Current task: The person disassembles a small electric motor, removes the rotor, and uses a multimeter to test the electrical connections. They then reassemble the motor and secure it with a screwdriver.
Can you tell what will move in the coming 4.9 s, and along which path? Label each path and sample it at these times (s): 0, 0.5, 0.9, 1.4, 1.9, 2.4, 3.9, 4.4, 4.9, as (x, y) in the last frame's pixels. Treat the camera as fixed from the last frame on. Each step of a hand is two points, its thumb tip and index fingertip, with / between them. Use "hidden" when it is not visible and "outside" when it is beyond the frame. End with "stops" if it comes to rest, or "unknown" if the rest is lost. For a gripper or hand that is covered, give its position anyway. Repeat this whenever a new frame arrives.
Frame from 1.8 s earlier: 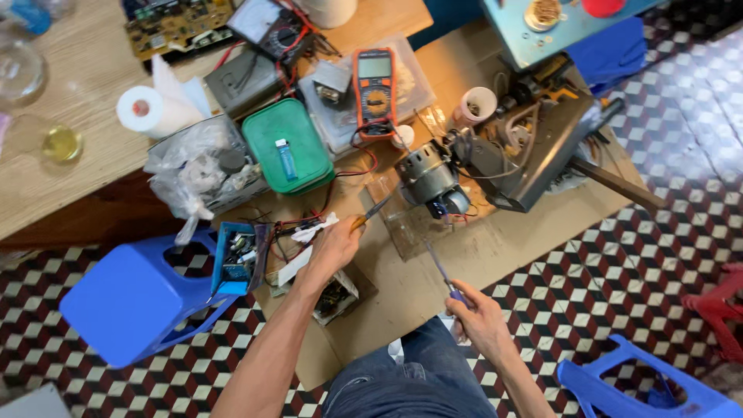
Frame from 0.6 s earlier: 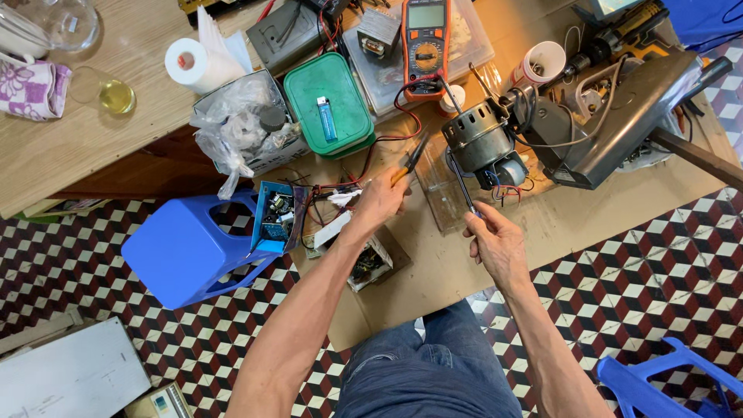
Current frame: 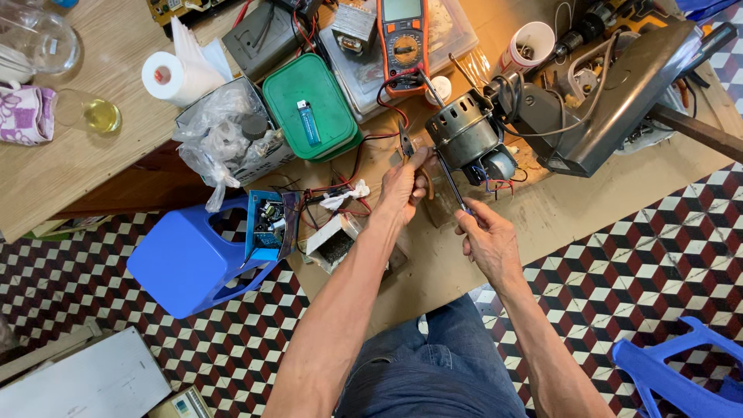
yellow-handled needle-nose pliers: (409, 156) (411, 149) (409, 148) (410, 173) (410, 168) (410, 166) (414, 174) stops
purple-handled screwdriver: (460, 200) (464, 200) (466, 197) (468, 199) (469, 201) (470, 202) (481, 196) stops
left hand: (423, 151)/(426, 157) (430, 149)/(429, 154) (422, 156)/(417, 171) (401, 188)/(404, 179) (398, 192)/(402, 175) (390, 186)/(403, 168) (414, 196)/(408, 189) (414, 195)/(411, 182) (411, 196)/(408, 187)
right hand: (459, 215)/(460, 201) (463, 216)/(468, 197) (463, 213)/(470, 196) (463, 212)/(470, 197) (462, 215)/(470, 199) (464, 215)/(471, 199) (479, 204)/(482, 198) (480, 207)/(479, 209) (477, 204)/(473, 210)

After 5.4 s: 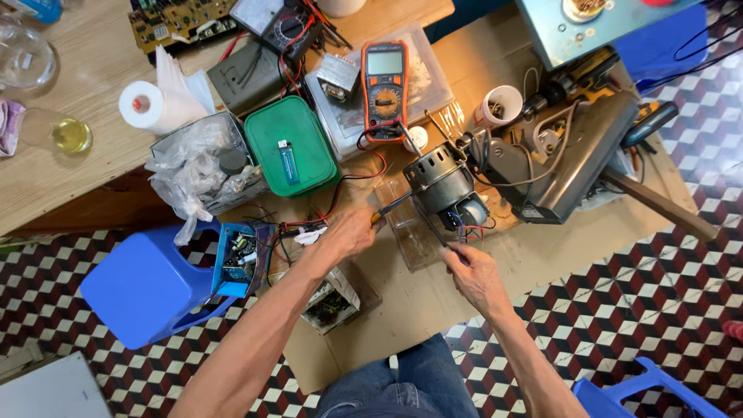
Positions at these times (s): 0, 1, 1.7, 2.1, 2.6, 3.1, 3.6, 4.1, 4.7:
yellow-handled needle-nose pliers: (382, 212) (415, 227) stops
purple-handled screwdriver: (441, 240) (496, 253) (509, 238) stops
electric fan motor with attached black stand: (439, 179) (432, 166) (424, 165) stops
left hand: (371, 227)/(371, 224) (397, 126)/(398, 130) (401, 129)/(391, 141) (399, 128)/(405, 138) (408, 124)/(389, 132) (408, 122)/(388, 136) (401, 121)/(394, 133) (395, 117)/(395, 130) (393, 121)/(396, 128)
right hand: (444, 254)/(443, 255) (502, 261)/(513, 261) (517, 248)/(516, 236) (516, 246)/(515, 233) (515, 248)/(519, 238) (516, 247)/(521, 240) (517, 247)/(522, 242) stops

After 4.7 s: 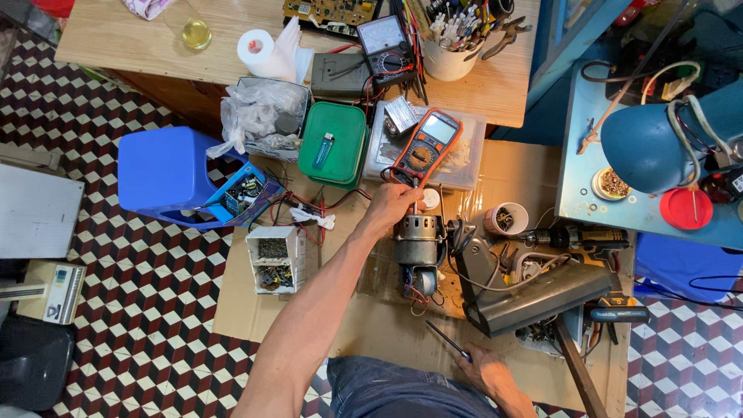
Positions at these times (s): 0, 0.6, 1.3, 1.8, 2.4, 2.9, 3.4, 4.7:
yellow-handled needle-nose pliers: (356, 279) (356, 279) (356, 279) (356, 279) (356, 279) (356, 279) (356, 279) (341, 268)
purple-handled screwdriver: (454, 345) (467, 362) (467, 362) (467, 362) (467, 362) (467, 362) (467, 362) (494, 373)
electric fan motor with attached black stand: (418, 240) (416, 250) (422, 256) (426, 278) (444, 274) (425, 267) (432, 266) (432, 266)
left hand: (420, 191)/(422, 197) (409, 250)/(395, 242) (411, 276)/(394, 228) (400, 260)/(416, 280) (434, 273)/(445, 246) (402, 271)/(436, 243) (411, 260)/(421, 227) (349, 273)/(339, 268)
right hand: (457, 359)/(464, 354) (498, 308)/(505, 300) (470, 309)/(491, 286) (448, 345)/(473, 335) (414, 322)/(438, 310) (376, 314)/(408, 294) (457, 406)/(460, 402) (515, 410)/(520, 407)

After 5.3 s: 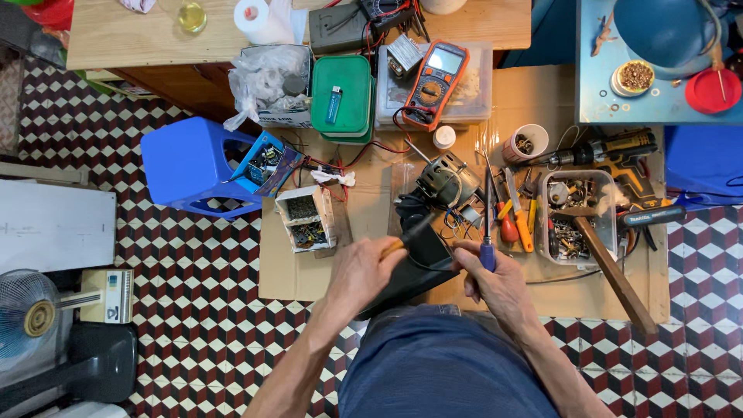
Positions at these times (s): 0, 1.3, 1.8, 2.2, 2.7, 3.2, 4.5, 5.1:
yellow-handled needle-nose pliers: (403, 240) (422, 170) (425, 172) (429, 189) (429, 200) (439, 195) (427, 193) (428, 193)
purple-handled screwdriver: (486, 238) (475, 286) (467, 271) (472, 271) (474, 269) (493, 284) (481, 251) (480, 252)
left hand: (404, 252)/(399, 252) (418, 167)/(434, 164) (425, 172)/(440, 169) (434, 187)/(445, 182) (445, 195)/(442, 184) (423, 186)/(440, 193) (398, 178)/(425, 176) (402, 172)/(433, 174)
right hand: (463, 254)/(455, 246) (459, 312)/(464, 316) (449, 300)/(456, 308) (451, 298)/(461, 311) (451, 293)/(456, 292) (473, 313)/(474, 303) (462, 269)/(463, 265) (462, 268)/(464, 265)

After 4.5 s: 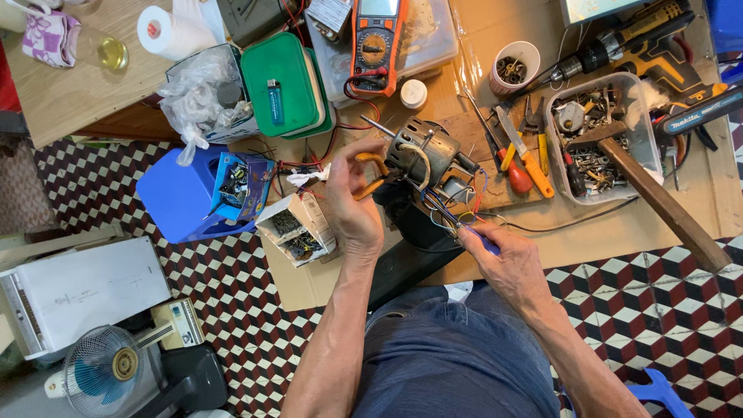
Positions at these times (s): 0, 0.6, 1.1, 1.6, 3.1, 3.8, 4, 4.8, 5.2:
yellow-handled needle-nose pliers: (378, 173) (382, 170) (375, 171) (374, 170) (358, 173) (357, 175) (359, 176) (365, 172) (369, 173)
purple-handled screwdriver: (462, 228) (464, 227) (463, 226) (462, 224) (454, 222) (458, 219) (462, 217) stops
left hand: (339, 165)/(377, 149) (342, 155)/(389, 141) (339, 154)/(387, 139) (341, 154)/(387, 143) (361, 158)/(379, 161) (354, 160)/(376, 156) (363, 165)/(378, 153) (380, 159)/(382, 157) (375, 169)/(390, 155)
right hand: (464, 237)/(467, 229) (464, 235)/(468, 229) (465, 235)/(470, 229) (464, 235)/(464, 234) (453, 233)/(468, 226) (458, 230)/(464, 225) (463, 227)/(469, 223) (466, 222)/(473, 222) (468, 223)/(474, 223)

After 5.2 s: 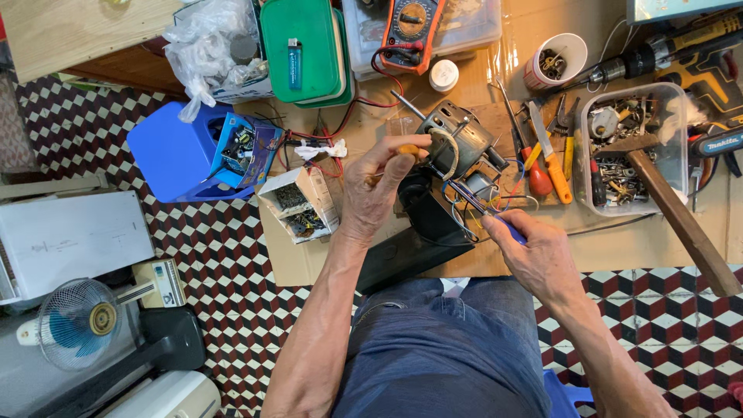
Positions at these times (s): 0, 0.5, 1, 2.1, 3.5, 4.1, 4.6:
yellow-handled needle-nose pliers: (401, 160) (407, 156) (412, 160) (412, 162) (331, 156) (359, 134) (359, 134)
purple-handled screwdriver: (488, 214) (487, 211) (484, 216) (473, 217) (647, 156) (650, 149) (650, 149)
left hand: (410, 157)/(423, 143) (400, 137)/(427, 143) (403, 143)/(417, 152) (395, 144)/(407, 153) (269, 99)/(311, 100) (418, 84)/(433, 82) (432, 83)/(426, 94)
right hand: (489, 224)/(493, 224) (489, 223)/(494, 222) (480, 229)/(487, 226) (481, 223)/(480, 246) (642, 187)/(671, 161) (573, 289)/(584, 283) (552, 306)/(562, 303)

